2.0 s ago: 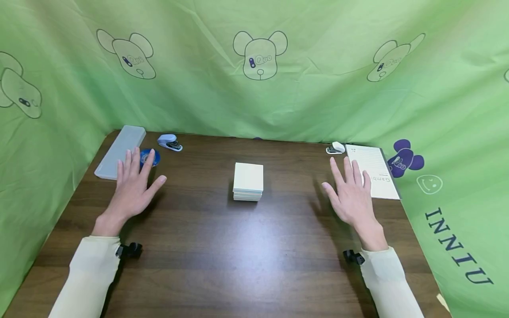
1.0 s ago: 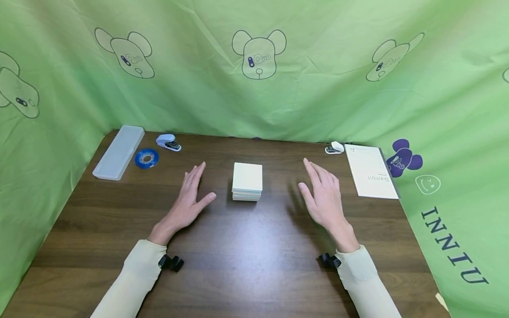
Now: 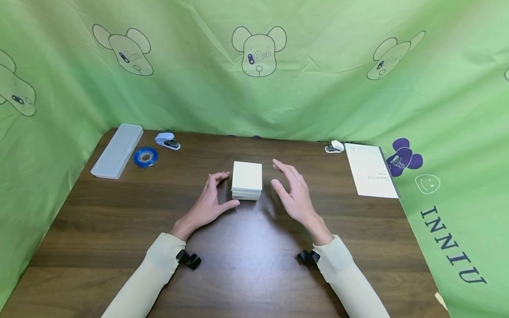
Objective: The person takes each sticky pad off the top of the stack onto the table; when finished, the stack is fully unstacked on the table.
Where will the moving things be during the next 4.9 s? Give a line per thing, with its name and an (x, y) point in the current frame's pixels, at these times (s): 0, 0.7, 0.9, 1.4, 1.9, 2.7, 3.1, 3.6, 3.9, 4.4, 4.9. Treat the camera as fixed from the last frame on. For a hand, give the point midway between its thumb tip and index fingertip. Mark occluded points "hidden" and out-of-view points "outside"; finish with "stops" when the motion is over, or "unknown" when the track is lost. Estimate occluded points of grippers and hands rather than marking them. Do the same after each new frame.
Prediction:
pale green sticky pad: (247, 176) (247, 176) (247, 176) (247, 176) (247, 176) (247, 176) (248, 176) (249, 175) (251, 174) (259, 170) (266, 166)
right hand: (277, 170) (260, 174) (259, 175) (258, 177) (256, 178) (256, 177) (253, 178) (253, 178) (255, 176) (264, 173) (271, 169)

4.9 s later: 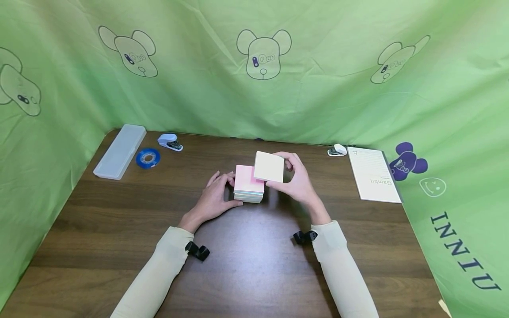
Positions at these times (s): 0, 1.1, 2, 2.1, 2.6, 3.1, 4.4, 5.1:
pale green sticky pad: (269, 167) (280, 163) (281, 168) (281, 168) (281, 165) (278, 160) stops
right hand: (274, 170) (286, 165) (287, 168) (288, 168) (289, 167) (287, 160) stops

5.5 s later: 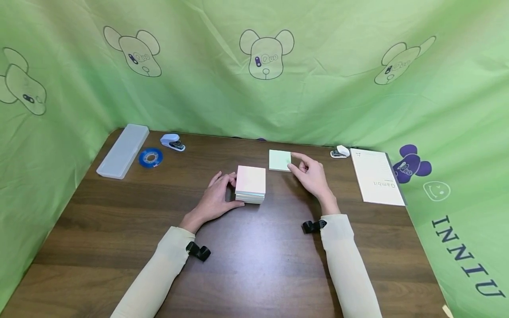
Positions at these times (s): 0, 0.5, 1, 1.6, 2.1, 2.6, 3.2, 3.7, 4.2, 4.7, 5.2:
pink sticky pad: (251, 179) (251, 179) (251, 179) (251, 179) (251, 179) (251, 179) (251, 179) (252, 179) (252, 177) (263, 172) (278, 164)
right hand: (294, 160) (287, 159) (277, 164) (262, 177) (257, 181) (254, 183) (254, 184) (254, 183) (255, 180) (267, 174) (282, 167)

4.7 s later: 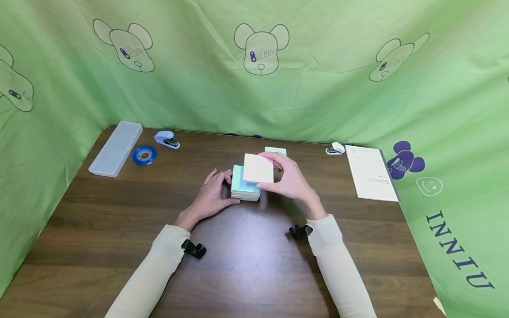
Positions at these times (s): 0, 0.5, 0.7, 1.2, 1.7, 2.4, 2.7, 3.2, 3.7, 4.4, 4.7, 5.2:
pink sticky pad: (258, 169) (274, 161) (281, 158) (292, 156) (302, 158) (304, 165) (305, 165) (305, 162) (302, 160) stops
right hand: (262, 171) (278, 164) (284, 161) (296, 157) (307, 159) (310, 167) (311, 166) (316, 167) (313, 165) (314, 162) (312, 156) (300, 155)

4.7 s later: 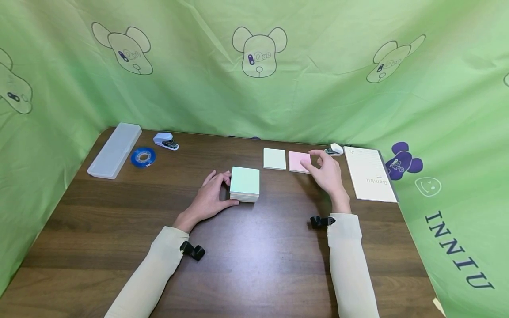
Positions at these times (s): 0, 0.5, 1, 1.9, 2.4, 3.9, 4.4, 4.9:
turquoise blue sticky pad: (245, 180) (245, 180) (245, 180) (245, 180) (245, 180) (249, 177) (267, 166) (285, 160)
right hand: (311, 157) (298, 157) (287, 158) (259, 174) (250, 182) (253, 181) (271, 168) (290, 163)

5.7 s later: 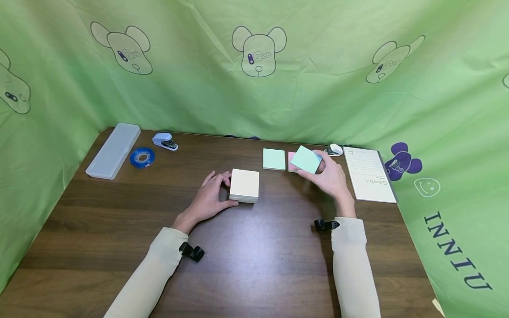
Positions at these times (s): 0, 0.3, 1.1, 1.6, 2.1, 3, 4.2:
turquoise blue sticky pad: (306, 160) (314, 161) (328, 164) stops
right hand: (311, 162) (319, 161) (334, 165) (336, 167) (335, 170) (336, 170) (340, 171)

